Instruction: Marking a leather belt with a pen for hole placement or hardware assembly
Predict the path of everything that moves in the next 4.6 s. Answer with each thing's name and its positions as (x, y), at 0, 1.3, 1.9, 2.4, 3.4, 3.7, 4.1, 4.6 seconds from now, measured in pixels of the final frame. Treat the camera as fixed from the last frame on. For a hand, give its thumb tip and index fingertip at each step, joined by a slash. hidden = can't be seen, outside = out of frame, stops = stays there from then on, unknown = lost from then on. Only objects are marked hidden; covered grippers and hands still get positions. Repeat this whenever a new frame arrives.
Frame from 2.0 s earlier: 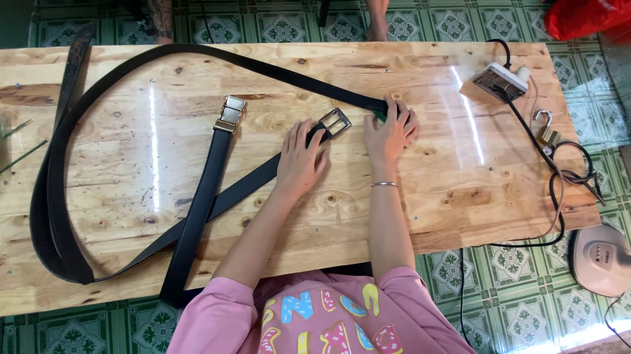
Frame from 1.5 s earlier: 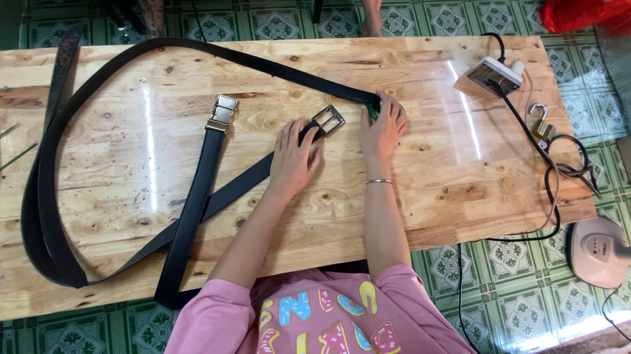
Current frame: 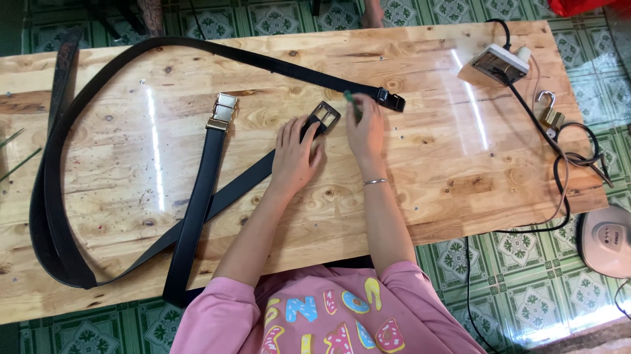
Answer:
green-handled screwdriver: (352, 102) (347, 103) (345, 103) (352, 103) (342, 113) stops
right hand: (349, 106)/(351, 99) (337, 114)/(345, 103) (317, 112)/(343, 97) (327, 110)/(349, 99) (331, 112)/(337, 109) stops

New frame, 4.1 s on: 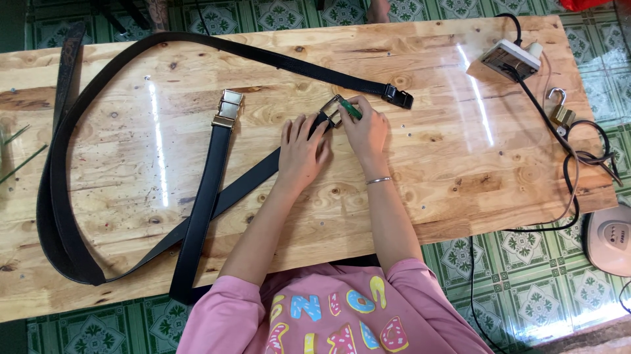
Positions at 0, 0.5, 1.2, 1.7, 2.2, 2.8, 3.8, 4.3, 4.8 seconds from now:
green-handled screwdriver: (350, 109) (350, 109) (363, 105) (371, 100) stops
right hand: (339, 111)/(346, 110) (340, 111)/(347, 108) (358, 102)/(351, 97) (376, 95)/(370, 93) stops

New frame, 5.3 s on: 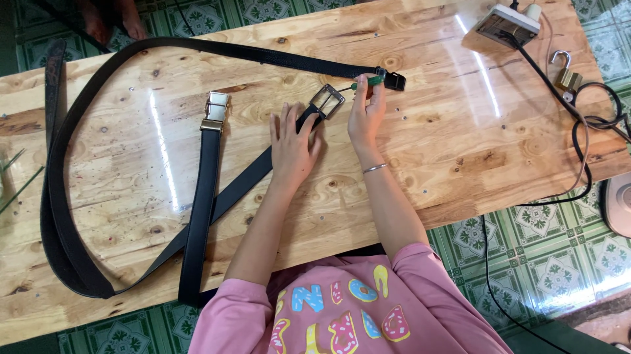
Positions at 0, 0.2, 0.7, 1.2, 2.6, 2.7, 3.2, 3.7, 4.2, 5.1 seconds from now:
green-handled screwdriver: (360, 84) (356, 85) (357, 84) (357, 85) (363, 83) (363, 81) (353, 83) (340, 88) (356, 81) (338, 91)
left hand: (317, 135)/(316, 116) (317, 134)/(316, 116) (317, 135)/(317, 116) (317, 134)/(317, 116) (319, 130)/(316, 113) (317, 132)/(316, 115) (292, 121)/(296, 118) (291, 121)/(298, 120) (291, 120)/(298, 119) (320, 121)/(308, 101)
right hand: (365, 79)/(357, 81) (362, 77)/(355, 80) (362, 78)/(355, 80) (363, 79)/(356, 82) (368, 75)/(359, 78) (371, 75)/(363, 77) (354, 78)/(348, 80) (337, 86)/(333, 85) (358, 77)/(349, 77) (332, 88)/(329, 89)

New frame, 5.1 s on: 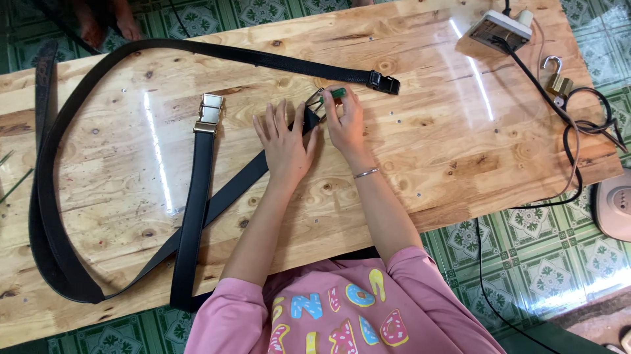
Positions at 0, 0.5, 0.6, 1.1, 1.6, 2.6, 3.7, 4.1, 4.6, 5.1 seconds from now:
green-handled screwdriver: (332, 95) (339, 89) (343, 88) (345, 88) (346, 87) (351, 96) (350, 94) (351, 96) (357, 105) (357, 105)
left hand: (315, 125)/(303, 105) (315, 126)/(303, 106) (315, 126)/(303, 106) (315, 126)/(304, 105) (275, 115)/(267, 97) (251, 110)/(260, 100) (254, 110)/(264, 102) (253, 109)/(264, 100) (257, 110)/(261, 102) (252, 108)/(252, 104)
right hand: (327, 93)/(323, 93) (340, 85)/(333, 86) (344, 85)/(335, 84) (342, 83)/(339, 84) (348, 84)/(341, 84) (342, 101)/(348, 86) (346, 103)/(347, 87) (339, 96)/(347, 83) (287, 123)/(281, 119) (277, 133)/(267, 128)

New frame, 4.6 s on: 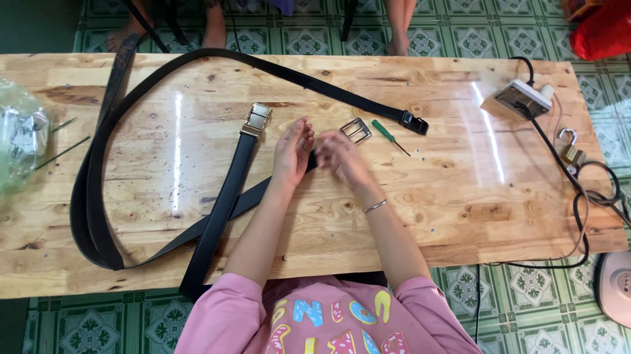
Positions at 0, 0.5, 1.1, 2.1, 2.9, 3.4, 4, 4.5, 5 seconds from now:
left hand: (301, 125)/(305, 119) (297, 123)/(297, 120) (290, 120)/(291, 118) (306, 127)/(307, 127) (285, 118)/(285, 117) (288, 119)/(288, 118) (288, 120)/(285, 118) (294, 124)/(291, 117) (296, 125)/(292, 119)
right hand: (327, 141)/(321, 137) (315, 148)/(306, 143) (316, 147)/(308, 141) (324, 136)/(318, 131) stops

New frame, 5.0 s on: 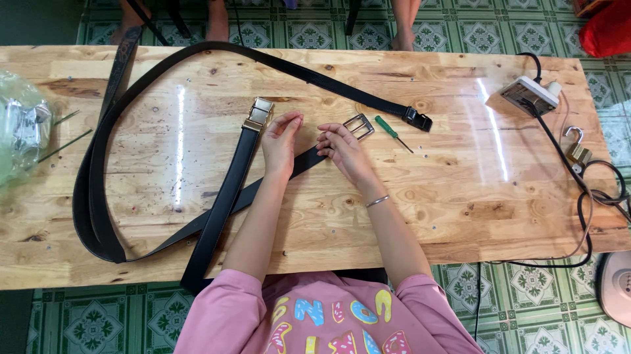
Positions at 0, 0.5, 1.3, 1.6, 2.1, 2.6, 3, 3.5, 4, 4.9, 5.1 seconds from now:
green-handled screwdriver: (394, 134) (394, 134) (387, 127) (388, 126) (387, 126) (382, 121) (365, 121) (408, 111) (397, 112) (407, 115) (395, 120)
left hand: (298, 120)/(295, 114) (306, 120)/(297, 137) (295, 117)/(298, 146) (343, 148)/(341, 140) (349, 155)/(353, 134) (353, 158)/(352, 136) stops
right hand: (327, 134)/(320, 127) (404, 114)/(402, 109) (386, 133)/(386, 121) (383, 126)/(382, 117) (380, 126)/(380, 119) (379, 123)/(378, 116) (369, 126)/(364, 118) (402, 118)/(411, 103) (393, 115)/(402, 105) (402, 116)/(410, 110) (391, 117)/(394, 118)

